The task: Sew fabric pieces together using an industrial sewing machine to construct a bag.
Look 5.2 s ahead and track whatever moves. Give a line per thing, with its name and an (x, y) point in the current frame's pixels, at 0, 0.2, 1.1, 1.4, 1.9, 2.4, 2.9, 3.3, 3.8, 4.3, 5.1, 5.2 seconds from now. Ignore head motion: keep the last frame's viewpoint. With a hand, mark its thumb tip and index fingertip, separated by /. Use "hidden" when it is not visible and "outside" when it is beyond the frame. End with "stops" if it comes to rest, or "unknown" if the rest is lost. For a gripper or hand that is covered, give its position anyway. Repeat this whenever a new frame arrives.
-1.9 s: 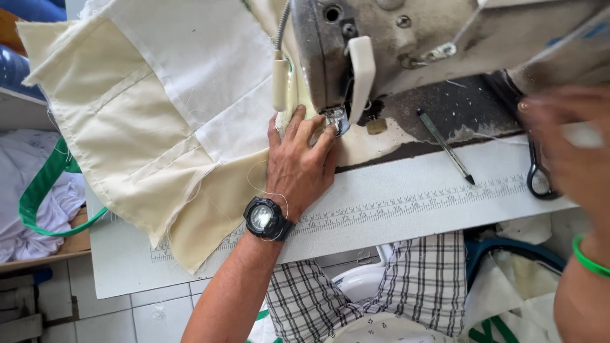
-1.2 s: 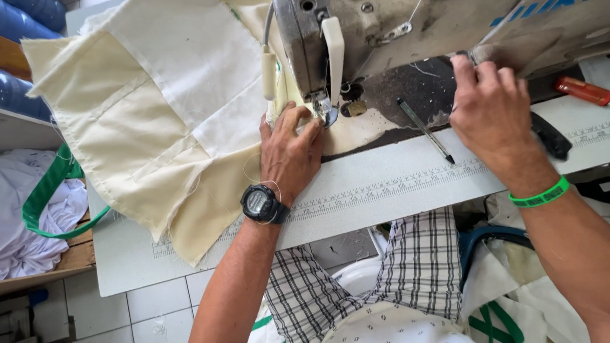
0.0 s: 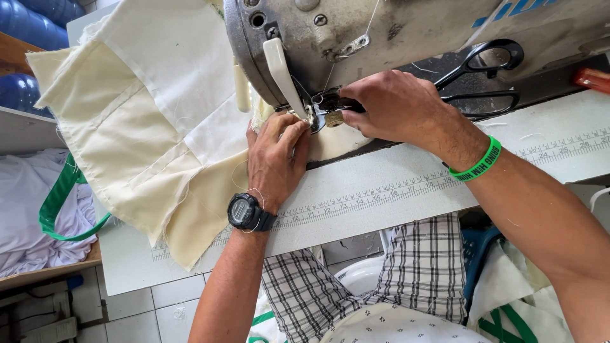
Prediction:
cream and white fabric bag with green handles: (167, 124) (166, 124) (164, 128) (164, 128) (164, 128) (166, 128) (161, 131) (169, 138) (194, 178) (215, 194) (233, 184) (233, 184)
large black scissors: (448, 84) (445, 83) (434, 80) (433, 80) (431, 79) (430, 90) (477, 86) (491, 95) (469, 78) stops
left hand: (307, 131)/(309, 128) (307, 132)/(310, 129) (306, 134)/(312, 127) (306, 134)/(313, 126) (307, 134)/(313, 126) (307, 135)/(313, 128) (308, 136)/(306, 126) (206, 179)/(187, 151) (220, 214)/(198, 193) (236, 166)/(220, 144) (269, 101)/(289, 98) (270, 117)/(292, 89)
right hand: (342, 111)/(349, 98) (342, 111)/(347, 101) (347, 116)/(358, 111) (349, 115)/(360, 111) (350, 117)/(361, 113) (343, 117)/(355, 117) (413, 77)/(419, 96) (435, 80)/(428, 94) (324, 184)/(334, 186) (331, 214)/(349, 195) (350, 226)/(344, 210) (352, 221)/(347, 208)

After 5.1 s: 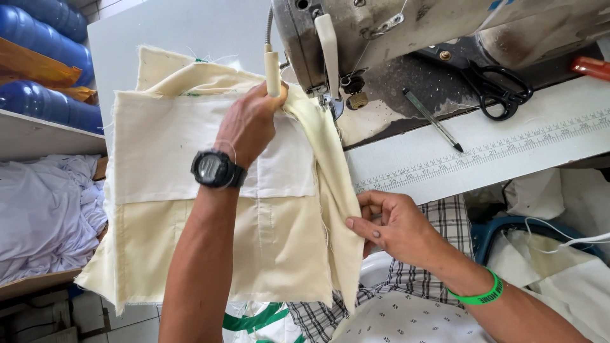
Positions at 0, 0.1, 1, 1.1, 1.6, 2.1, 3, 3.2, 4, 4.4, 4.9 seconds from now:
cream and white fabric bag with green handles: (234, 186) (233, 185) (205, 165) (205, 165) (208, 174) (204, 173) (204, 178) (203, 178) (201, 177) (201, 178) (196, 178)
large black scissors: (469, 70) (469, 70) (469, 70) (469, 70) (469, 70) (469, 70) (479, 82) (481, 70) (433, 102) (426, 105) (435, 101)
left hand: (267, 105)/(286, 102) (268, 120)/(289, 93) (228, 160)/(196, 126) (225, 153)/(189, 109) (315, 140)/(301, 142) (313, 137)/(312, 132) (295, 127)/(295, 131) (292, 127)/(291, 127) (305, 130)/(307, 123) (305, 131)/(306, 122) (294, 141)/(287, 126)
right hand: (349, 224)/(343, 208) (351, 218)/(346, 206) (316, 225)/(317, 203) (310, 225)/(312, 207) (330, 225)/(326, 197) (327, 215)/(325, 190) (420, 68)/(416, 78) (393, 75)/(384, 77) (336, 118)/(333, 102) (328, 120)/(337, 107) (352, 87)/(354, 85)

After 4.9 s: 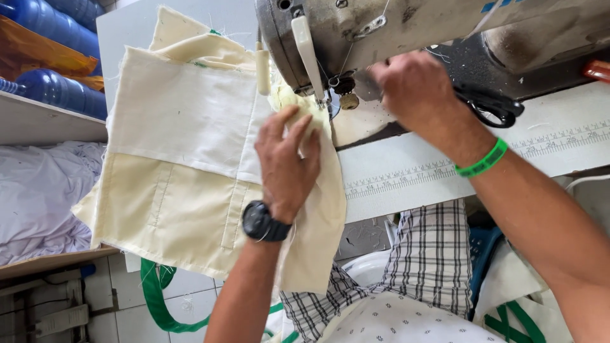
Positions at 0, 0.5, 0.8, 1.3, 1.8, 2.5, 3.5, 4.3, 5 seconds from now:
cream and white fabric bag with green handles: (219, 164) (207, 171) (218, 180) (219, 182) (218, 170) (284, 242) (282, 234) (286, 232) (283, 228)
large black scissors: (467, 95) (513, 80) (497, 71) stops
left hand: (317, 132)/(311, 116) (311, 184)/(292, 178) (305, 167)/(300, 176) (248, 128)/(247, 137) (251, 102)/(240, 115) (302, 201)/(294, 197) (304, 139)/(322, 115) (334, 145)/(342, 127) (334, 151)/(348, 120)
right hand: (378, 78)/(380, 76) (410, 49)/(435, 66) (343, 269)/(341, 242) (296, 270)/(295, 258) (254, 279)/(244, 219) (370, 295)/(359, 279) (373, 244)/(366, 208) (354, 242)/(342, 216) (382, 242)/(376, 221)

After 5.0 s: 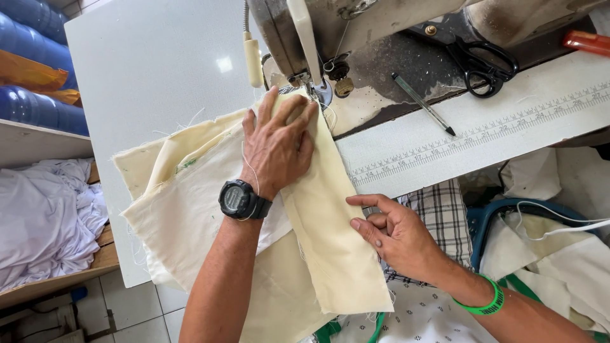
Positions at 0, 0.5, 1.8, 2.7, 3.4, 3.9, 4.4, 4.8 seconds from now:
cream and white fabric bag with green handles: (259, 219) (257, 218) (249, 207) (254, 204) (253, 205) (254, 206) (261, 205) (267, 203)
left hand: (303, 138)/(315, 106) (309, 133)/(312, 102) (295, 207)/(285, 187) (278, 218)/(288, 216) (281, 220)/(288, 220) (237, 231)/(242, 225) (232, 209)/(243, 168) (304, 135)/(312, 119)
right hand: (358, 223)/(351, 203) (350, 228)/(342, 202) (340, 230)/(335, 209) (330, 231)/(322, 200) (341, 230)/(324, 212) (355, 236)/(334, 219) (353, 238)/(329, 205) (356, 234)/(334, 201)

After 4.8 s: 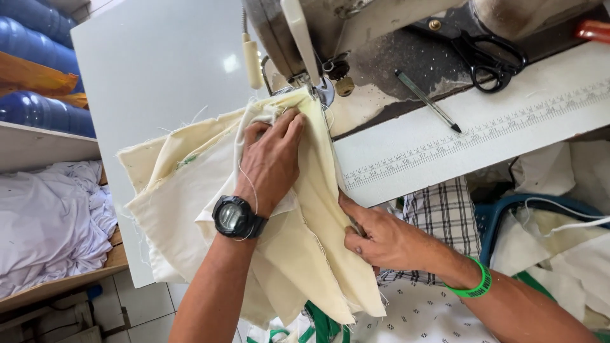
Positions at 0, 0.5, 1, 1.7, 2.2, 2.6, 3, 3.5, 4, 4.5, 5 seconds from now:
cream and white fabric bag with green handles: (259, 205) (252, 199) (256, 210) (250, 206) (250, 209) (250, 208) (250, 209) (251, 210) (255, 210) (240, 206) (234, 175)
left hand: (295, 135)/(304, 118) (321, 143)/(317, 115) (327, 148)/(307, 121) (313, 143)/(314, 117) (322, 162)/(313, 119) (325, 164)/(304, 116) (330, 166)/(306, 115) (331, 162)/(307, 113) (333, 158)/(306, 109) (317, 156)/(304, 120) (342, 275)/(357, 237)
right hand: (350, 235)/(328, 202) (340, 237)/(347, 174) (355, 231)/(345, 184) (344, 242)/(332, 197) (348, 240)/(330, 209) (328, 175)/(326, 154) (325, 182)/(327, 154) (326, 180)/(331, 153) (328, 175)/(333, 146) (342, 181)/(333, 151) (375, 230)/(360, 190)

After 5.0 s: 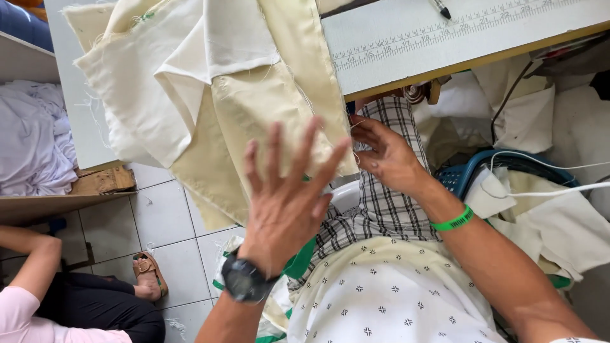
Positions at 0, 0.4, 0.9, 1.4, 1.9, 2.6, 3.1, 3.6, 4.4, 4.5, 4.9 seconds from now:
cream and white fabric bag with green handles: (224, 86) (224, 92) (230, 95) (238, 98) (241, 89) (245, 103) (243, 99) (244, 101) (240, 93) (240, 88) (235, 74)
left hand: (323, 195)/(343, 143) (323, 165)/(337, 156) (340, 183)/(347, 169) (341, 185)/(349, 180) (339, 89)/(291, 100) (321, 67)/(311, 56) (327, 105)/(333, 59) (341, 80)/(333, 46) (340, 77)/(335, 47) (339, 72)/(334, 41) (331, 55)/(328, 27)
right hand: (361, 162)/(351, 121) (351, 164)/(347, 153) (356, 177)/(351, 146) (364, 160)/(347, 143) (362, 148)/(352, 143) (358, 161)/(356, 156) (348, 168)/(353, 165) (363, 167)/(356, 162) (361, 160)/(352, 157) (357, 155)/(352, 151) (351, 135)/(344, 130)

